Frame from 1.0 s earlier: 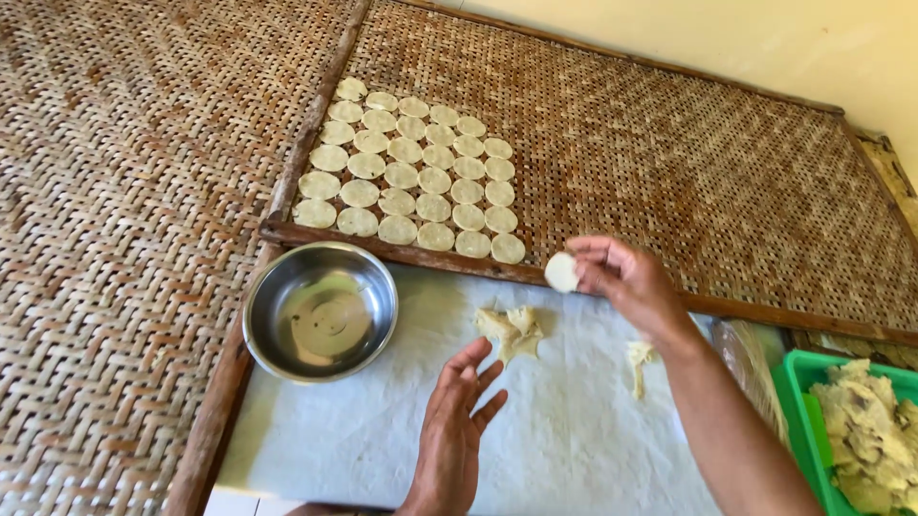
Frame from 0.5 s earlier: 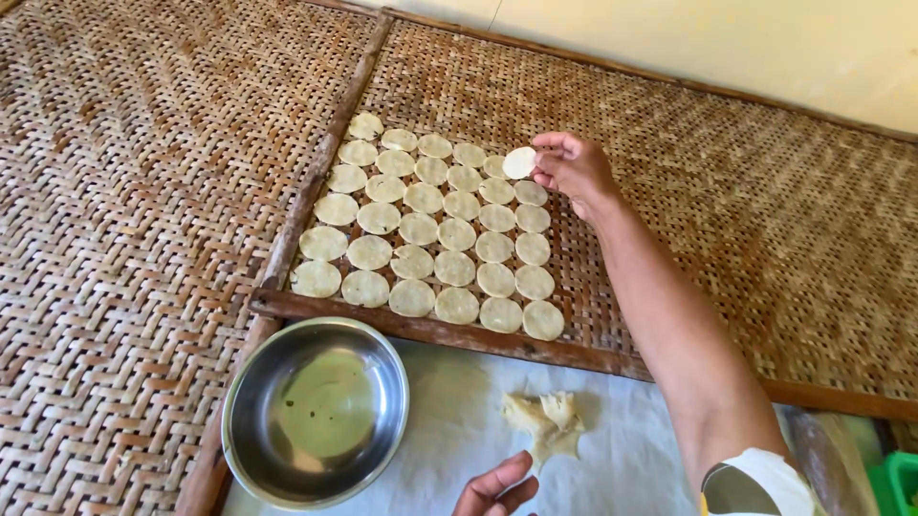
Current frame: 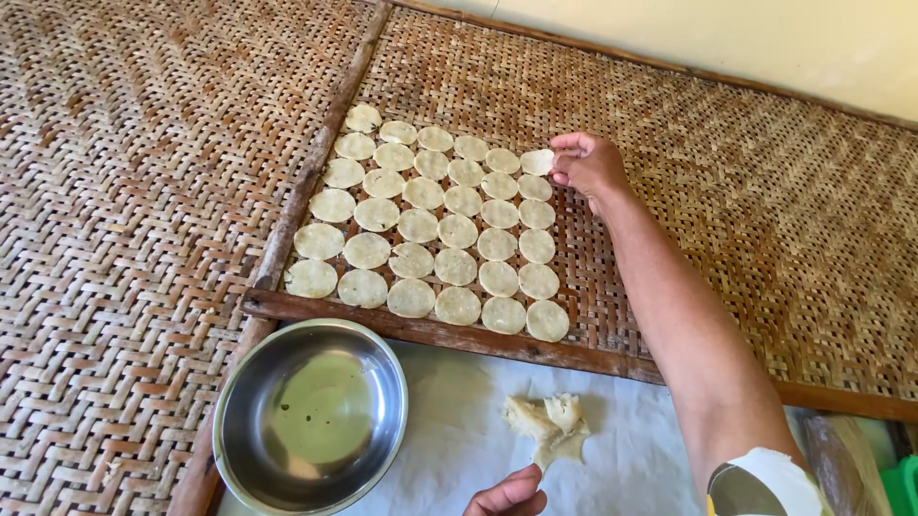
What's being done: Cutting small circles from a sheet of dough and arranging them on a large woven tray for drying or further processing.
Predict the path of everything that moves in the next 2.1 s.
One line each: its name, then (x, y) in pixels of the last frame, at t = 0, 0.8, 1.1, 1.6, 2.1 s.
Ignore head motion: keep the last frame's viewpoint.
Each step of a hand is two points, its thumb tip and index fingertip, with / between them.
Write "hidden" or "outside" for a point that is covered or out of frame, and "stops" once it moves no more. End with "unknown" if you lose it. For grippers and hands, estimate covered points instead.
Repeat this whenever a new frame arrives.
left hand: (523, 512)/(531, 487) outside/(532, 495) outside/(524, 502) outside outside/(481, 513)
right hand: (556, 162)/(553, 144) (562, 163)/(550, 145) (583, 169)/(548, 141) (595, 367)/(571, 336) (552, 435)/(556, 390)

